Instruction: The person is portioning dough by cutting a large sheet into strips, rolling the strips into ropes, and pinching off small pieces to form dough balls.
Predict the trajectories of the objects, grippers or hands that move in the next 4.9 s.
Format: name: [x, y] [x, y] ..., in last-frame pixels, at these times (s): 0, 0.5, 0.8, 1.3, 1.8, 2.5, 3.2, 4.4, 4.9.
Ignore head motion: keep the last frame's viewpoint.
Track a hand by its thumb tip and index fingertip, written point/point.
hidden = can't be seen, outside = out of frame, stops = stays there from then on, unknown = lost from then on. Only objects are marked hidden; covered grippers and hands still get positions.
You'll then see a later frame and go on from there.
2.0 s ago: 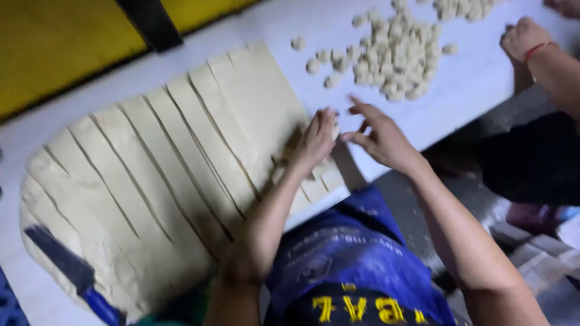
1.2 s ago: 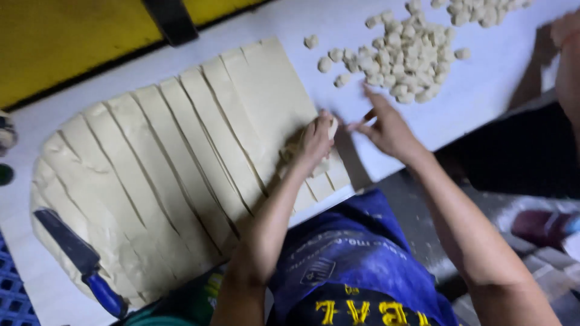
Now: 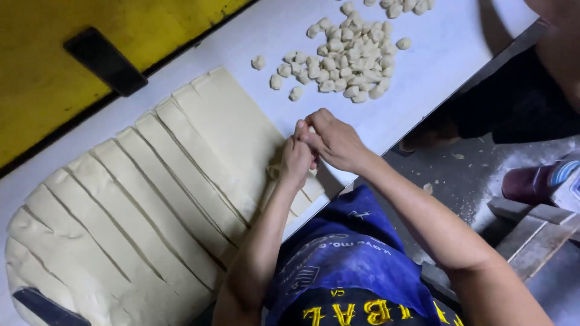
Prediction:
short dough rope: [295, 163] [294, 156] [316, 146] [344, 158] [349, 126] [332, 130] [331, 118] [301, 149] [304, 147]
left hand: [303, 131]/[321, 148] [289, 117]/[303, 123] [306, 123]/[322, 145] [384, 142]/[382, 152] [335, 97]/[328, 102] [329, 105]/[336, 119] [327, 97]/[342, 125] [302, 120]/[310, 139] [297, 116]/[309, 140]
right hand: [303, 134]/[305, 125] [308, 148]/[304, 113] [314, 134]/[312, 112] [347, 88]/[354, 91] [365, 128]/[350, 109] [341, 95]/[339, 105] [337, 108]/[330, 92] [314, 134]/[313, 118] [306, 123]/[304, 121]

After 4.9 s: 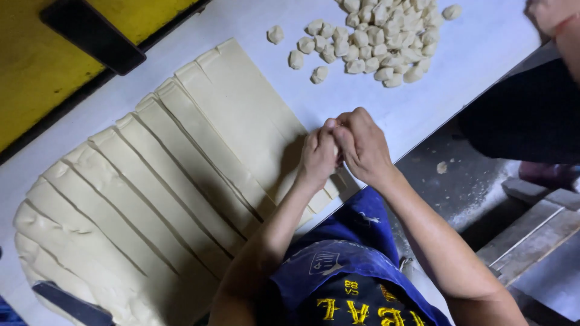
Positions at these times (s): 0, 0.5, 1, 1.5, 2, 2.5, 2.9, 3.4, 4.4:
short dough rope: [333, 152] [324, 154] [335, 153] [342, 170] [330, 157] [315, 149] [334, 157] [372, 151] [360, 127]
left hand: [327, 116]/[338, 143] [326, 131]/[335, 140] [330, 114]/[346, 144] [351, 139]/[355, 140] [326, 119]/[339, 147] [322, 119]/[331, 127] [320, 124]/[335, 145] [399, 135]/[394, 141] [385, 145]/[376, 119]
right hand: [338, 127]/[334, 121] [351, 91]/[370, 38] [336, 142]/[335, 118] [356, 83]/[377, 41] [330, 141]/[328, 122] [351, 116]/[364, 73] [333, 148]/[333, 123] [393, 102]/[432, 53] [415, 114]/[404, 111]

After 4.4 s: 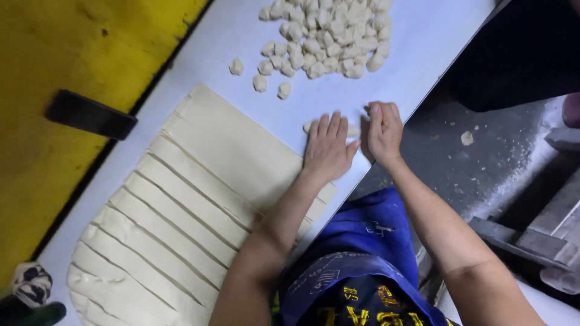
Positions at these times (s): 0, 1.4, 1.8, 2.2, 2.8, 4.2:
short dough rope: [331, 130] [298, 163] [307, 147] [295, 149] [276, 148] [305, 142]
left hand: [359, 142]/[345, 119] [295, 128]/[313, 159] [325, 135]/[326, 119] [292, 117]/[313, 130] [265, 124]/[280, 129] [304, 134]/[317, 140]
right hand: [377, 105]/[369, 105] [311, 132]/[304, 132] [322, 95]/[326, 51] [302, 137]/[299, 110] [304, 139]/[299, 95] [307, 143]/[301, 119]

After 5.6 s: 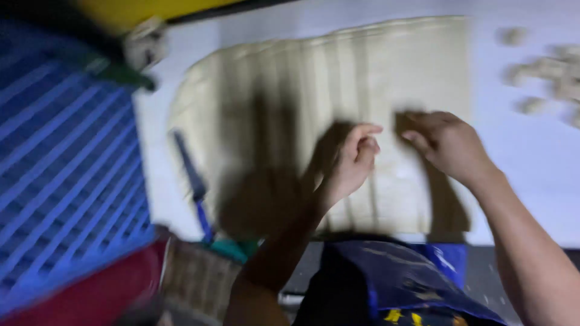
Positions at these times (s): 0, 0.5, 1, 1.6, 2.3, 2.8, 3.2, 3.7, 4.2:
blue-handled knife: [195, 186] [193, 187] [358, 209] [478, 109] [458, 91] [458, 226] [493, 288] [431, 87] [427, 144]
left hand: [366, 145]/[379, 132] [217, 200]/[197, 207] [361, 186]/[366, 193] [432, 191]/[440, 171] [420, 193]/[427, 173] [429, 191]/[432, 168] [422, 204]/[421, 190] [401, 209]/[395, 198] [398, 210]/[395, 197]
right hand: [407, 137]/[407, 116] [444, 148]/[442, 138] [427, 170]/[374, 171] [467, 125]/[489, 75] [457, 101]/[458, 52] [461, 247]/[461, 199] [482, 308]/[510, 262] [427, 97]/[436, 49] [423, 158]/[428, 110]

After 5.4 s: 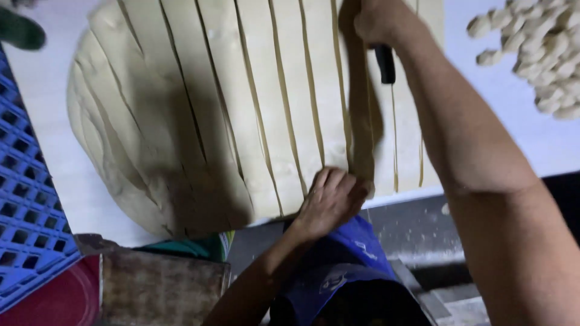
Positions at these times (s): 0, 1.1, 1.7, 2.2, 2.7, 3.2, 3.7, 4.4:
blue-handled knife: [379, 36] [501, 226] [285, 71] stops
long dough strip: [432, 113] [432, 113] [432, 113] [436, 82] [469, 172] [466, 89] [439, 72] [413, 100]
left hand: [360, 188]/[367, 186] [363, 204]/[364, 189] [352, 175]/[366, 167] outside outside [441, 3]/outside [512, 82]/[519, 63] [446, 139]/[439, 113]
right hand: [370, 23]/[362, 33] [499, 221]/[511, 199] outside outside [444, 147]/[466, 117] [481, 147]/[494, 124] [507, 98]/[512, 90] [469, 161]/[490, 138]

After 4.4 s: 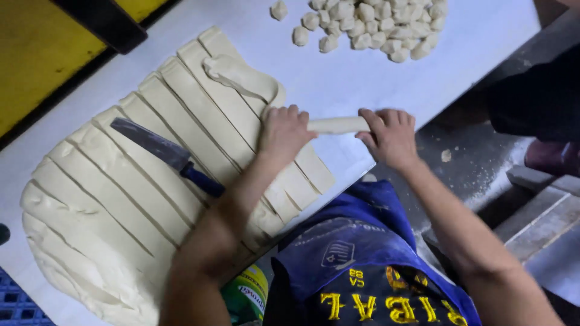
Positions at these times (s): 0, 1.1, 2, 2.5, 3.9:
long dough strip: [285, 116] [285, 130] [286, 123] [306, 139] [293, 118]
left hand: [321, 134]/[302, 119] [376, 118]/[378, 94] [356, 139]/[344, 111] [357, 157]/[346, 148] [344, 127]/[350, 153]
right hand: [356, 138]/[362, 111] [376, 122]/[382, 99] [382, 122]/[386, 98] [440, 143]/[441, 120] [359, 124]/[355, 131]

